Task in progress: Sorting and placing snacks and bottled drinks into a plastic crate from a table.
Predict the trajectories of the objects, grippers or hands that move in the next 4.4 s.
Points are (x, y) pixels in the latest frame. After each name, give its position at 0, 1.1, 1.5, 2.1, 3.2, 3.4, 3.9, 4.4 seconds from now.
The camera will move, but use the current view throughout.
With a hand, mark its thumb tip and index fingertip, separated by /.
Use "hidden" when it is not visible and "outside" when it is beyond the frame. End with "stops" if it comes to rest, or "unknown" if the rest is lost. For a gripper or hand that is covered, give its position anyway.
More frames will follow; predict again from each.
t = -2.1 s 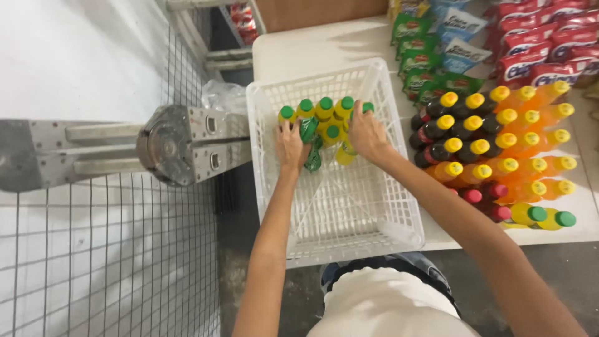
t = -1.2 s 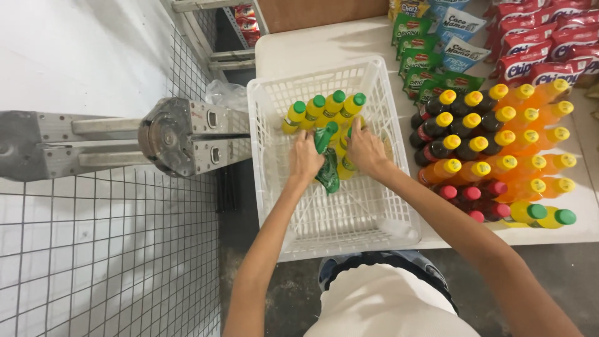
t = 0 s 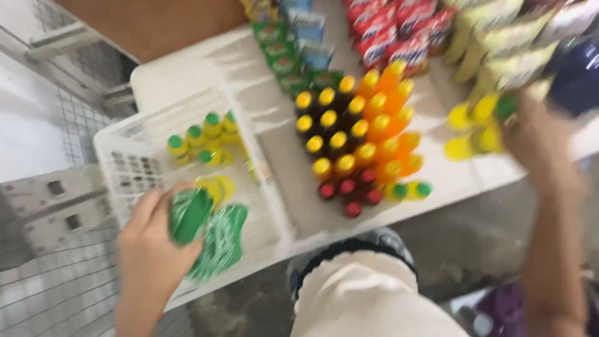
green patterned bandana: (211, 234) (521, 129) (514, 76) (454, 113) (211, 157) (207, 158) (200, 159) (197, 165)
pair of yellow green-capped bottles: (477, 126) (442, 154) (432, 162) stops
pair of yellow green-capped bottles: (213, 191) (417, 127) (468, 111) (447, 92) (419, 115) stops
yellow green-capped bottle: (213, 157) (213, 157) (213, 157) (213, 157) (213, 157) (213, 157) (228, 144) (254, 119)
left hand: (197, 228)/(186, 187) (507, 136)/(537, 78) (507, 66)/(519, 12) (450, 101)/(433, 97) (193, 132)/(179, 116) (189, 159)/(184, 129) (202, 143)/(198, 118) (178, 160)/(173, 132)
right hand: (512, 115)/(515, 100) (478, 148)/(475, 109) (484, 91)/(483, 78) (442, 110)/(443, 111) (408, 104)/(401, 83) (270, 164)/(249, 148) (218, 153)/(212, 144) (286, 119)/(282, 89)

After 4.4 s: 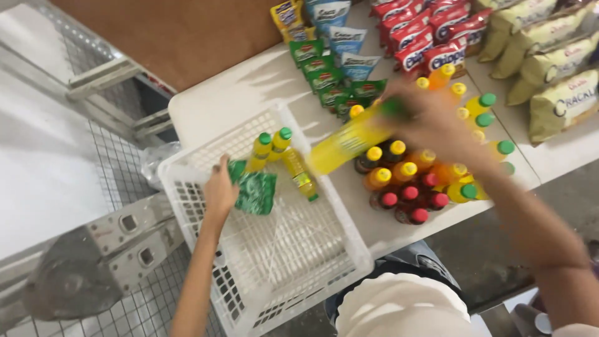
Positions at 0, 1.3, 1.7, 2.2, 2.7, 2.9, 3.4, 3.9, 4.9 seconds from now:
green patterned bandana: (253, 189) outside (569, 116) (508, 129) (555, 112) (503, 119) (325, 190) (312, 192) (326, 193)
yellow green-capped bottle: hidden (553, 89) (580, 85) hidden hidden hidden hidden hidden hidden
pair of yellow green-capped bottles: (270, 150) (270, 150) (270, 150) (270, 150) (270, 150) (270, 150) (264, 148) (262, 144) (253, 147)
left hand: (234, 186)/(227, 158) (595, 104)/outside (550, 118)/(566, 86) (499, 132)/(491, 113) (587, 107)/(571, 95) (570, 170)/(542, 113) (267, 138)/(267, 127) (274, 138)/(265, 126) (255, 150)/(243, 136)
right hand: (386, 132)/(379, 103) outside/(586, 80) (560, 104)/(568, 84) (492, 130)/(480, 108) outside/(584, 107) (554, 125)/(527, 112) (323, 219)/(310, 204) (316, 214)/(311, 200) (313, 199)/(316, 195)

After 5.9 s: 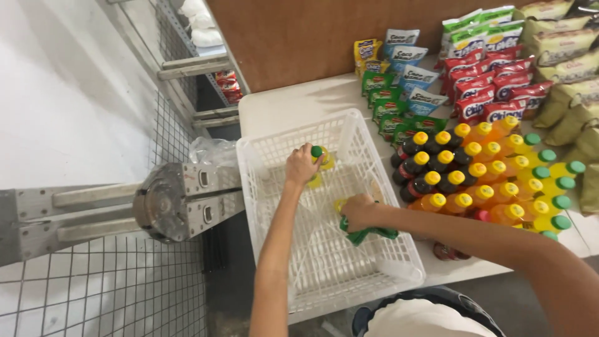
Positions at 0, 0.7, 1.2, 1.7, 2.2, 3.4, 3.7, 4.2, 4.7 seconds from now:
green patterned bandana: (370, 232) outside outside (580, 232) outside outside outside outside outside
pair of yellow green-capped bottles: (318, 164) (440, 175) outside outside (548, 146) (556, 140) (556, 140) (556, 140) hidden
yellow green-capped bottle: (344, 206) (574, 199) outside (574, 222) outside hidden hidden hidden hidden
left hand: (325, 156)/(311, 148) (445, 163)/(441, 139) outside outside (560, 139)/(550, 126) (598, 190)/(593, 166) outside/(571, 173) outside outside/(572, 219)
right hand: (349, 228)/(347, 217) outside outside (581, 232)/(568, 219) outside/(597, 223) (589, 236)/outside outside outside outside

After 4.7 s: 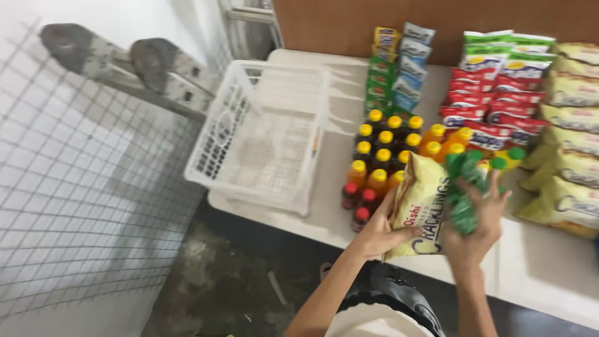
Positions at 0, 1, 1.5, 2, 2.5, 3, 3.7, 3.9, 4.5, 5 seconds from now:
green patterned bandana: (463, 192) (315, 226) (387, 155) (368, 115) (283, 76) (308, 79) (312, 126) (285, 101) (527, 172) (574, 249)
yellow Oishi Cracklings bag: (421, 208) (275, 203) (347, 192) (330, 140) (253, 76) (300, 113) (306, 112) (298, 102) (292, 106) (292, 106)
yellow Oishi Cracklings bag: (566, 204) (566, 204) (566, 204) (566, 204) (566, 204) (566, 204) (566, 204) (566, 204) (566, 204) (557, 195)
left hand: (419, 235)/(409, 186) (283, 226)/(257, 184) (352, 222)/(338, 158) (328, 196)/(333, 140) (274, 133)/(254, 78) (280, 111)/(276, 106) (295, 125)/(283, 112) (290, 115)/(287, 112) (498, 135)/(514, 131) (542, 207)/(503, 175)
right hand: (448, 208)/(460, 182) (299, 284)/(298, 252) (394, 167)/(387, 145) (374, 137)/(374, 114) (268, 94)/(275, 69) (306, 96)/(305, 76) (316, 130)/(307, 120) (286, 106)/(284, 85) (517, 167)/(559, 141) (597, 245)/(590, 244)

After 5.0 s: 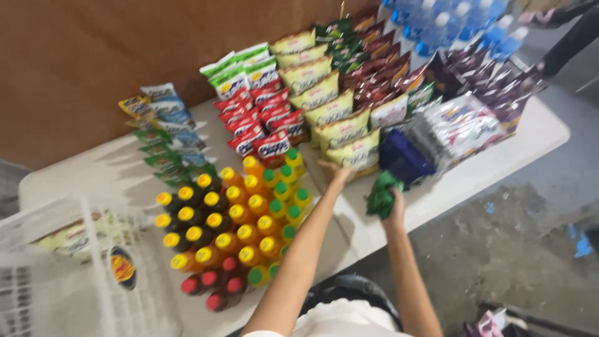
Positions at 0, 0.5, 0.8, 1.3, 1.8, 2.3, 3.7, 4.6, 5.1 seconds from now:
green patterned bandana: (383, 194) (407, 168) (368, 159) (375, 171) (393, 168) (411, 184) outside (129, 241) (111, 245)
yellow Oishi Cracklings bag: (354, 154) (372, 153) (359, 160) (356, 186) (356, 195) (355, 169) outside (121, 258) (102, 259)
left hand: (353, 168)/(317, 160) (371, 165)/(343, 139) (366, 178)/(355, 153) (363, 205)/(354, 177) (352, 215)/(342, 179) (328, 212)/(263, 181) outside (114, 268)/(91, 254) (106, 267)/(88, 259)
right hand: (390, 183)/(388, 183) (408, 165)/(430, 152) (362, 169)/(358, 149) (373, 164)/(367, 153) (388, 165)/(390, 147) (375, 208)/(400, 153) outside (147, 243)/(119, 229) (124, 238)/(101, 229)

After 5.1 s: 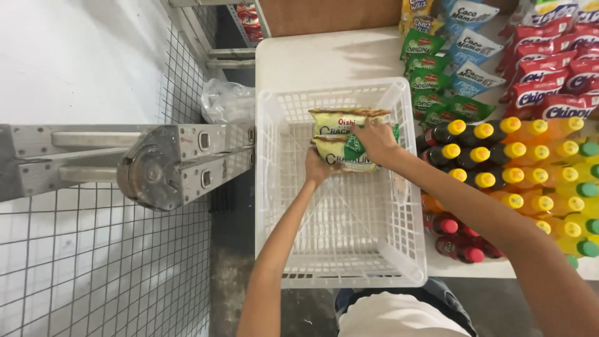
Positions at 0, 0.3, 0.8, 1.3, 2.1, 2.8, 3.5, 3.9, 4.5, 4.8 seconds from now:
green patterned bandana: (358, 146) (348, 157) (488, 175) outside outside outside outside outside outside outside
left hand: (346, 164)/(323, 148) (338, 157)/(318, 147) (461, 228)/(448, 164) outside outside outside outside outside outside outside
right hand: (373, 145)/(354, 126) (361, 170)/(351, 138) (482, 173)/(499, 137) outside outside outside outside outside outside outside

